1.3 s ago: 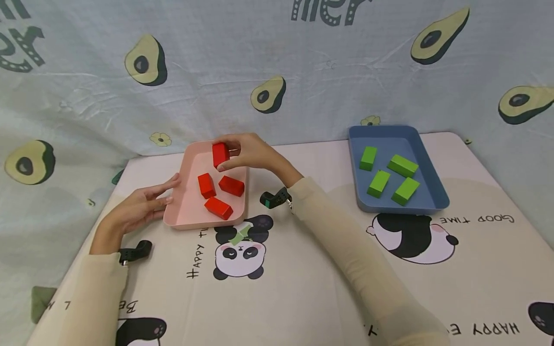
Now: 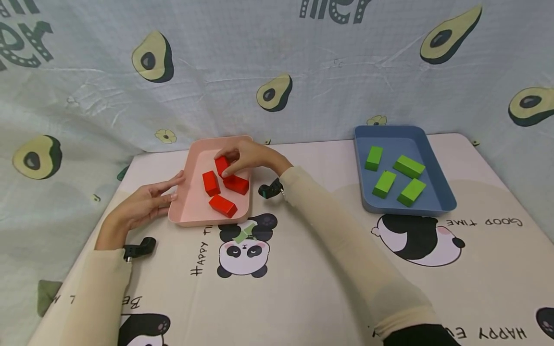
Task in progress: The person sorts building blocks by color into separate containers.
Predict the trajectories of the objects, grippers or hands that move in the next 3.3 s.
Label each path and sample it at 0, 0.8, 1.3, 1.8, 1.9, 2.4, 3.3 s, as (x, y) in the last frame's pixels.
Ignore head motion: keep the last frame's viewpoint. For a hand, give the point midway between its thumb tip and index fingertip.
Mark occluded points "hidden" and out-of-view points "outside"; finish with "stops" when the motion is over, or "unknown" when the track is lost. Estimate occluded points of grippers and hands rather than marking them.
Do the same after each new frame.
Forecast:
red block: (222, 166) (223, 164) (221, 159) (221, 157) (221, 156) (220, 157) (239, 168)
right hand: (215, 168) (215, 165) (213, 160) (214, 158) (213, 157) (213, 157) (216, 153)

